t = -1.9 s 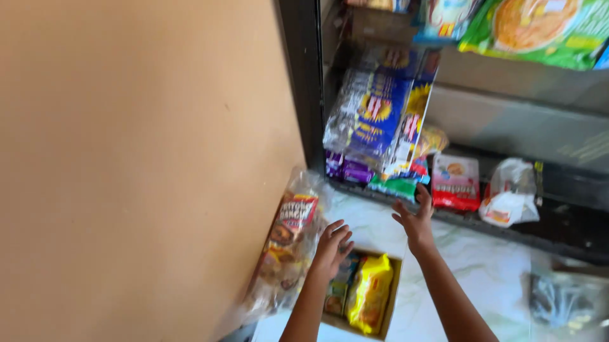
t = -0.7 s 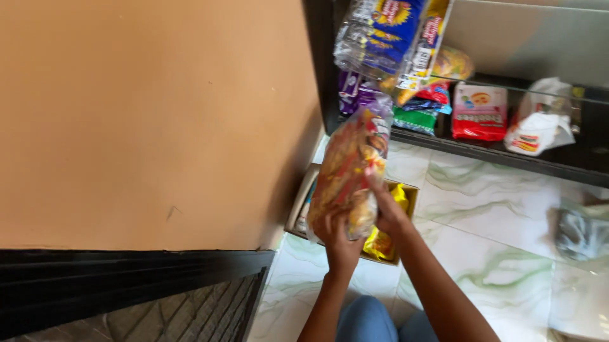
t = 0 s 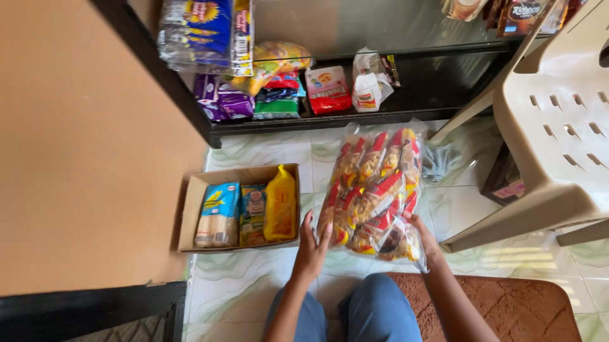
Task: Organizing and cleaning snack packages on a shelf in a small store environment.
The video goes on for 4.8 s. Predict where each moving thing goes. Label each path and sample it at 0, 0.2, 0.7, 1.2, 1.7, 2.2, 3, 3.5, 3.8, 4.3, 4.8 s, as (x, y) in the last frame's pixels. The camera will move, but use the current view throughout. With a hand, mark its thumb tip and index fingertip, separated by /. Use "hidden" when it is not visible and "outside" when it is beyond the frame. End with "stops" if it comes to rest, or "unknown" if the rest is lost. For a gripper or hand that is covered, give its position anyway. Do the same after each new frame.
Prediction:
clear plastic bag of red snack packets: (375, 193) (372, 202) (345, 203) (350, 206) (344, 205) (348, 211) (348, 207) (348, 205) (348, 206) (342, 202) (341, 206)
light grey cleaning cloth: (438, 163) (438, 163) (438, 163) (403, 174) (356, 206) (365, 197) (356, 224) (327, 229) (341, 240) (361, 220) (335, 181)
left hand: (327, 223)/(313, 211) (335, 223)/(333, 220) (318, 235)/(301, 225) (339, 253)/(305, 232) (326, 260)/(310, 250) (326, 266)/(318, 255) (319, 269)/(310, 259) (319, 265)/(310, 255) (312, 271)/(309, 257) (323, 258)/(311, 239) (334, 262)/(337, 238)
right hand: (406, 210)/(391, 210) (402, 221)/(388, 220) (417, 195)/(414, 182) (407, 200)/(404, 188) (334, 222)/(348, 200) (361, 206)/(359, 184) (358, 245)/(341, 221) (329, 254)/(323, 230) (358, 263)/(339, 255) (362, 229)/(363, 207) (324, 190)/(327, 170)

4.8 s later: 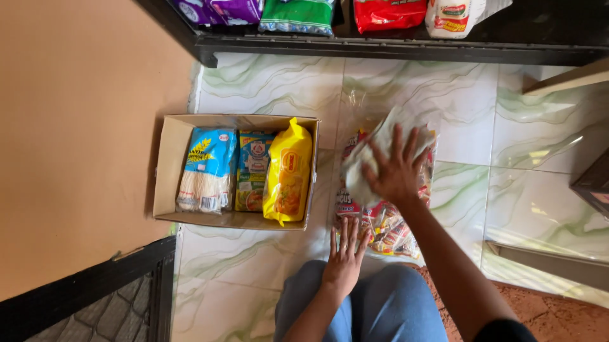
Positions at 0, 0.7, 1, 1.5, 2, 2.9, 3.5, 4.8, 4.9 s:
clear plastic bag of red snack packets: (383, 190) (388, 187) (384, 173) (381, 183) (384, 178) (382, 178) (382, 186) (394, 175) (404, 174)
light grey cleaning cloth: (383, 157) (473, 224) (384, 204) (361, 126) (419, 210) (361, 197) (409, 142) (440, 229) (431, 220)
left hand: (359, 254)/(367, 228) (355, 255)/(369, 226) (355, 256)/(365, 239) (355, 259)/(372, 230) (355, 255)/(373, 227) (356, 258)/(360, 236) (358, 260)/(374, 229) (355, 223)/(352, 220) (371, 224)/(369, 214)
right hand: (363, 166)/(372, 137) (473, 233)/(482, 209) (377, 223)/(385, 189) (362, 135)/(367, 108) (435, 218)/(429, 196) (339, 218)/(342, 191) (395, 155)/(403, 129) (448, 232)/(452, 214) (438, 223)/(442, 207)

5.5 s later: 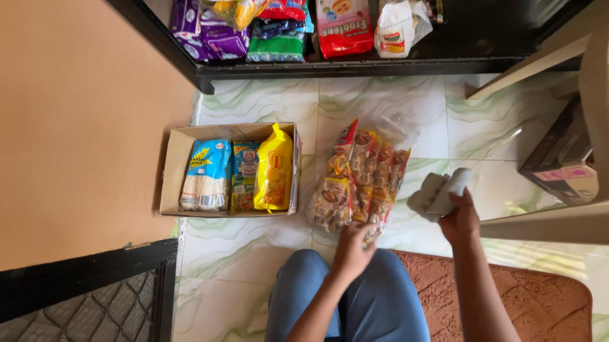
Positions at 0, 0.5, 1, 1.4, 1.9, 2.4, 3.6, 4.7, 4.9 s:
light grey cleaning cloth: (440, 193) (364, 193) (356, 209) (369, 178) (341, 191) (353, 207) (377, 120) (386, 175) (357, 182)
left hand: (375, 241)/(373, 225) (339, 245)/(333, 215) (335, 252)/(333, 222) (335, 252)/(338, 217) (334, 254)/(336, 223) (332, 244)/(319, 212) (333, 252)/(343, 220) (348, 232)/(344, 203) (360, 231)/(349, 213)
right hand: (450, 195)/(449, 178) (348, 212)/(347, 190) (344, 242)/(334, 215) (357, 199)/(349, 180) (335, 215)/(326, 196) (349, 223)/(332, 210) (352, 144)/(348, 128) (394, 189)/(389, 169) (351, 191)/(351, 173)

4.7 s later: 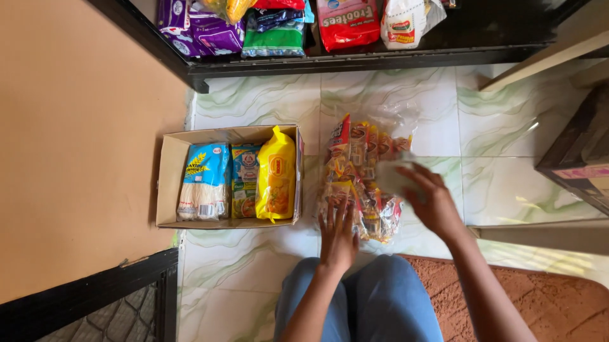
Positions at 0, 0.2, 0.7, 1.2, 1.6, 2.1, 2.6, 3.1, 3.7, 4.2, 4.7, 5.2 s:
clear plastic bag of red snack packets: (366, 177) (368, 168) (362, 166) (368, 165) (364, 168) (374, 173) (380, 179) (420, 214) (492, 241) (526, 259) (476, 228) outside
light grey cleaning cloth: (400, 177) (368, 184) (389, 113) (349, 151) (367, 176) (435, 193) (465, 217) (465, 217) hidden hidden hidden hidden
left hand: (357, 234)/(352, 204) (369, 232)/(357, 213) (374, 230)/(364, 198) (372, 230)/(362, 204) (361, 230)/(333, 196) (353, 224)/(331, 214) (404, 243)/(379, 210) (449, 278)/(428, 241) (419, 208)/(406, 172) (456, 227)/(407, 148) (388, 205)/(369, 153) (278, 72)/(282, 53)
right hand: (407, 189)/(401, 168) (360, 192)/(359, 173) (370, 123)/(376, 100) (347, 174)/(340, 151) (359, 195)/(358, 175) (426, 217)/(423, 202) (409, 179)/(371, 182) (431, 190)/(396, 183) (521, 188)/(481, 172) (534, 202)/(525, 165) (525, 174)/(486, 151) outside

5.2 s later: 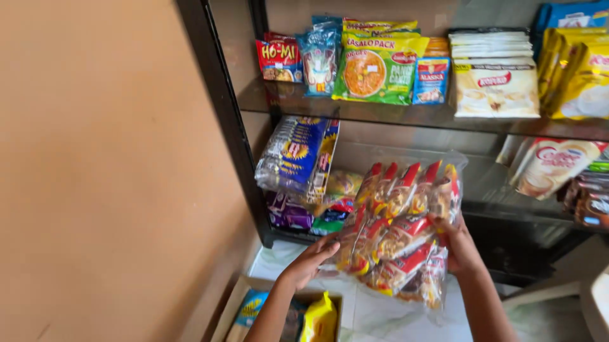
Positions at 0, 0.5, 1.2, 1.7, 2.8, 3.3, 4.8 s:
clear plastic bag of red snack packets: (402, 228) (366, 185) (349, 175) stops
light grey cleaning cloth: hidden hidden hidden outside (361, 341) (296, 332) (338, 330)
yellow snack package: (320, 320) (320, 320) (320, 320) (320, 320) (320, 320) (320, 320) (301, 299)
left hand: (336, 245)/(338, 233) (334, 223)/(326, 207) (347, 259)/(334, 247) outside (319, 332)/(326, 326) (268, 321)/(299, 318) (297, 328)/(286, 286)
right hand: (434, 218)/(436, 200) (396, 179)/(405, 161) (429, 218)/(433, 207) outside (357, 336)/(359, 339) (299, 322)/(306, 308) (353, 330)/(348, 324)

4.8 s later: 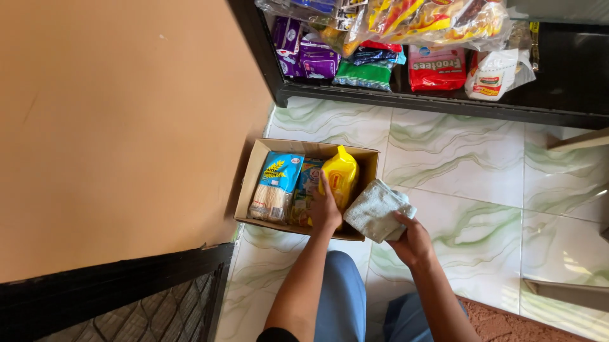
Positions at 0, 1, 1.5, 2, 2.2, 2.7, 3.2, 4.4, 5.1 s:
light grey cleaning cloth: (380, 211) (518, 281) (440, 216) (457, 206) (440, 218) (455, 229) (432, 283) (446, 259) (468, 230)
yellow snack package: (337, 182) (428, 228) (429, 221) (434, 222) (429, 227) (438, 229) (439, 229) (438, 218) (448, 228)
left hand: (334, 209)/(319, 170) (425, 239)/(409, 205) (427, 258)/(407, 224) (424, 254)/(400, 225) (409, 254)/(391, 235) (415, 255)/(404, 228) (428, 258)/(406, 228) (422, 245)/(410, 233) (415, 264)/(425, 262)
right hand: (399, 213)/(391, 206) (532, 284)/(532, 272) (442, 232)/(442, 197) (457, 224)/(454, 204) (438, 232)/(430, 204) (461, 247)/(453, 237) (448, 283)/(441, 265) (446, 262)/(450, 240) (475, 253)/(465, 219)

